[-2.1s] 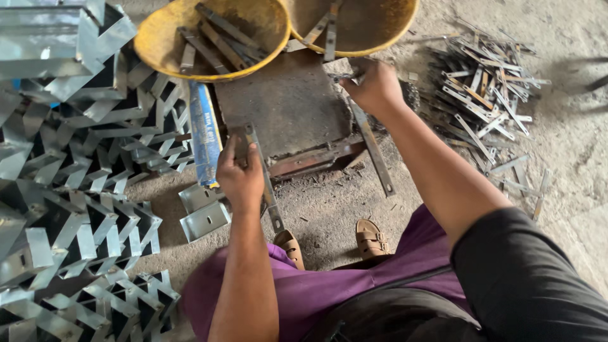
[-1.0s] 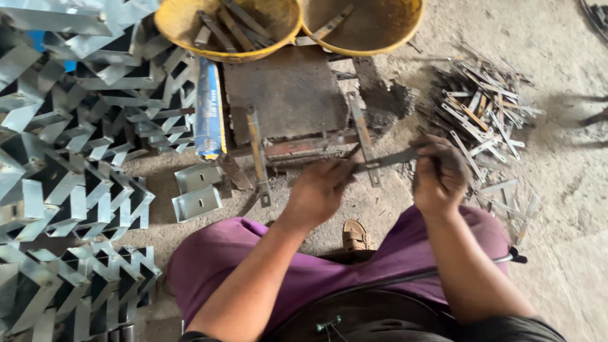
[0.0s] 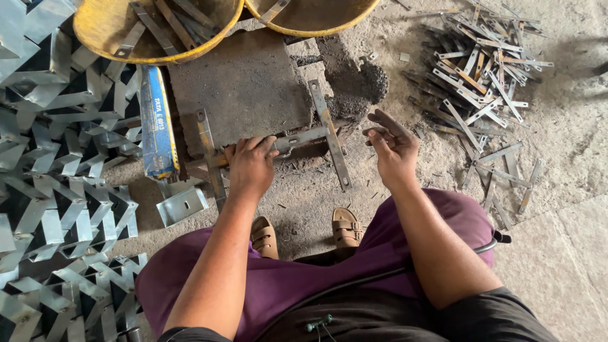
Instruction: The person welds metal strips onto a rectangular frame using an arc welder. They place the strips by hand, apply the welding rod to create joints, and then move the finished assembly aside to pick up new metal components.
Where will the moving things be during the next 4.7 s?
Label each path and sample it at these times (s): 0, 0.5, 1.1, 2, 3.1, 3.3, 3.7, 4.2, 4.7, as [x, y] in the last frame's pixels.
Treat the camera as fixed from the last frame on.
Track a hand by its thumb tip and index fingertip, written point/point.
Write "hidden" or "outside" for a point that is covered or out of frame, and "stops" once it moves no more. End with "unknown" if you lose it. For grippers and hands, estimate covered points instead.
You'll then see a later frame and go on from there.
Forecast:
left hand: [273, 151]/[274, 139] [276, 154]/[276, 142] [249, 161]/[247, 129] [231, 164]/[233, 130] [236, 162]/[233, 130] [261, 168]/[260, 136] [283, 171]/[283, 143] [283, 171]/[285, 140] [291, 175]/[286, 139]
right hand: [372, 133]/[378, 112] [369, 134]/[372, 115] [364, 134]/[362, 120] [314, 143]/[303, 122] [311, 145]/[304, 113] [335, 158]/[343, 122] [338, 188]/[357, 148] [342, 187]/[351, 151] [465, 185]/[499, 169]

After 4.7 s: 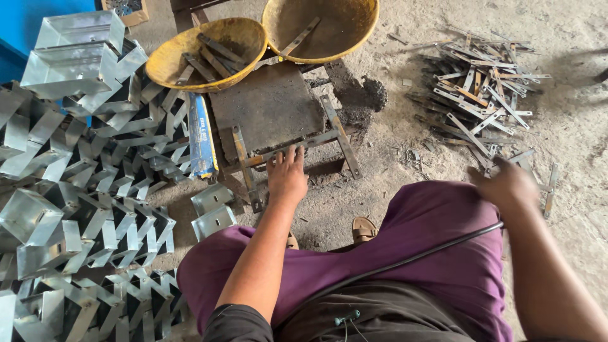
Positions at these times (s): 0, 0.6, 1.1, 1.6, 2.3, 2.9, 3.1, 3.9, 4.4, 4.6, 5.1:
black electrode holder with cable: [507, 216] [502, 213] [505, 98] [374, 151] [364, 150] [362, 151] [363, 151] [361, 154] [358, 154] [374, 145] [355, 137]
right hand: [466, 173]/[497, 158] [495, 195]/[487, 194] [540, 100]/[496, 87] [358, 170]/[379, 142] [351, 169]/[370, 141] [351, 170]/[368, 142] [351, 170]/[367, 144] [348, 173]/[368, 143] [347, 174]/[368, 141] [364, 156]/[376, 139] [377, 144]/[369, 117]

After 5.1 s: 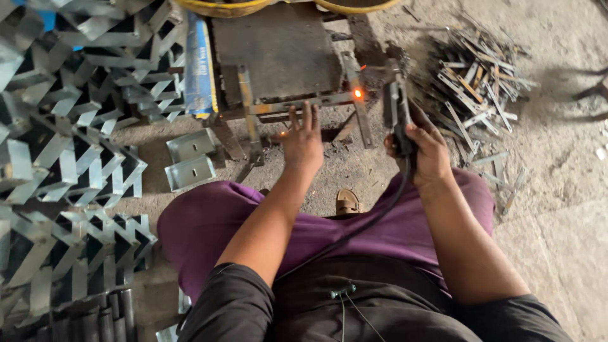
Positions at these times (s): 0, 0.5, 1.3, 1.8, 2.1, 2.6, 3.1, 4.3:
flat metal crossbar strip: [302, 104] [310, 96] [315, 97] [320, 97] [318, 98] [316, 96] [308, 99] [309, 107]
black electrode holder with cable: [398, 114] [252, 139] [260, 143] [268, 144] [269, 143] [267, 141] [262, 141] [413, 115]
left hand: [307, 136]/[315, 102] [295, 130]/[297, 107] [303, 124]/[304, 101] [321, 124]/[322, 100] [303, 125]/[309, 100] [299, 128]/[303, 104] [284, 139]/[301, 103] [312, 133]/[317, 104]
right hand: [405, 129]/[401, 99] [266, 155]/[246, 122] [268, 156]/[259, 128] [275, 159]/[268, 128] [275, 158]/[269, 130] [275, 157]/[270, 129] [273, 158]/[269, 135] [424, 128]/[405, 111]

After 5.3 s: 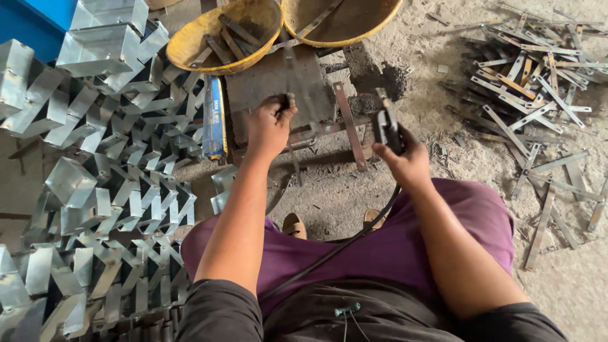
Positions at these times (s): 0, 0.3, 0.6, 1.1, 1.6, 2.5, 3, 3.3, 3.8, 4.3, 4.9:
flat metal crossbar strip: [280, 103] [265, 104] [269, 102] [264, 101] [265, 100] [267, 99] [268, 99] [265, 109] [243, 125] [263, 100] [271, 93]
rust-stained metal strip with holes: [293, 147] [302, 130] [304, 130] [304, 129] [305, 130] [305, 131] [304, 131] [299, 135] [182, 118] [232, 86] [245, 82]
grey metal strip with holes: [293, 76] [230, 82] [236, 79] [234, 81] [236, 82] [239, 82] [239, 81] [237, 93] [303, 134] [307, 129] [309, 133]
black electrode holder with cable: [388, 127] [340, 145] [327, 151] [326, 151] [325, 152] [324, 153] [332, 150] [350, 125] [350, 130] [327, 148] [325, 154]
left hand: [294, 109]/[292, 101] [277, 111]/[277, 105] [281, 112]/[281, 107] [282, 111]/[280, 106] [281, 111]/[281, 108] [283, 110]/[282, 104] [282, 110]/[282, 104] [277, 113]/[273, 107] [254, 128]/[269, 124] [287, 116]/[283, 115] [292, 112]/[288, 108]
right hand: [377, 147]/[397, 126] [333, 174]/[355, 140] [320, 177]/[341, 142] [317, 177]/[336, 144] [315, 181]/[335, 145] [315, 181]/[335, 145] [319, 169]/[334, 142] [348, 146]/[357, 129] [347, 151]/[358, 134] [319, 172]/[337, 141] [314, 174]/[334, 143]

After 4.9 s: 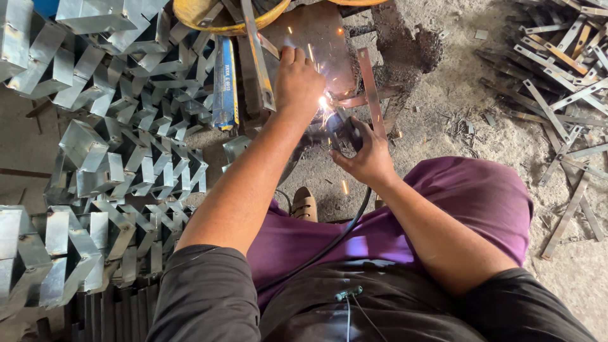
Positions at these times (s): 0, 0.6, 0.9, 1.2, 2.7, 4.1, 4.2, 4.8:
flat metal crossbar strip: [285, 60] [288, 56] [288, 54] [291, 54] [274, 112] hidden hidden hidden
rust-stained metal strip with holes: [257, 48] [263, 44] [265, 43] [268, 43] [202, 117] hidden hidden hidden
grey metal strip with holes: [328, 106] [332, 106] [332, 106] [333, 106] [334, 114] outside outside outside
black electrode holder with cable: [345, 131] [343, 129] [343, 129] [346, 129] [595, 171] outside [532, 186] [429, 116]
left hand: [308, 82]/[305, 77] [310, 79]/[308, 78] [309, 79]/[309, 77] [312, 76]/[311, 72] [288, 118]/[292, 104] [307, 107]/[306, 100] [296, 102]/[295, 96] [234, 119]/[227, 119]
right hand: [332, 154]/[356, 118] [332, 153]/[355, 120] [332, 154]/[355, 120] [334, 153]/[357, 120] outside/[579, 163] [561, 191]/[598, 166] [501, 185]/[546, 154] [414, 126]/[432, 98]

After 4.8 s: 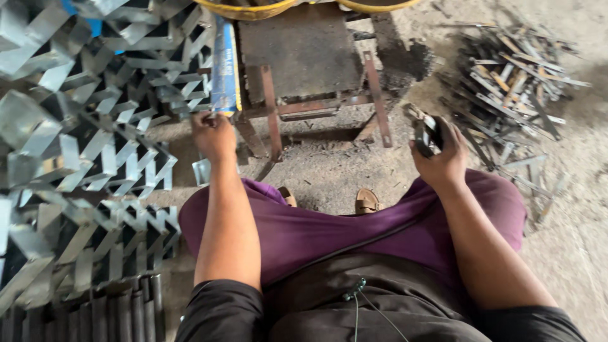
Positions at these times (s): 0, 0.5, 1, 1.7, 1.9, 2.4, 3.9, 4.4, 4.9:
black electrode holder with cable: [427, 134] [425, 122] [423, 122] [424, 115] [406, 135] [405, 145] [427, 165] [455, 165] [533, 215]
thin welding rod: hidden hidden hidden [157, 232] [219, 138] [320, 181] [361, 95] [382, 81] hidden
left hand: [222, 113]/[214, 112] [238, 114]/[236, 121] [241, 118]/[239, 123] [109, 190]/[109, 189] [257, 146]/[251, 141] [351, 166]/[349, 161] [309, 90]/[303, 85] [341, 92]/[339, 84] [312, 102]/[308, 98]
right hand: [413, 142]/[432, 118] [409, 133]/[428, 113] [409, 132]/[430, 108] [404, 130]/[426, 101] [390, 148]/[410, 115] [394, 160]/[407, 130] [427, 186]/[409, 158] [469, 168]/[452, 149] [560, 178]/[543, 178]

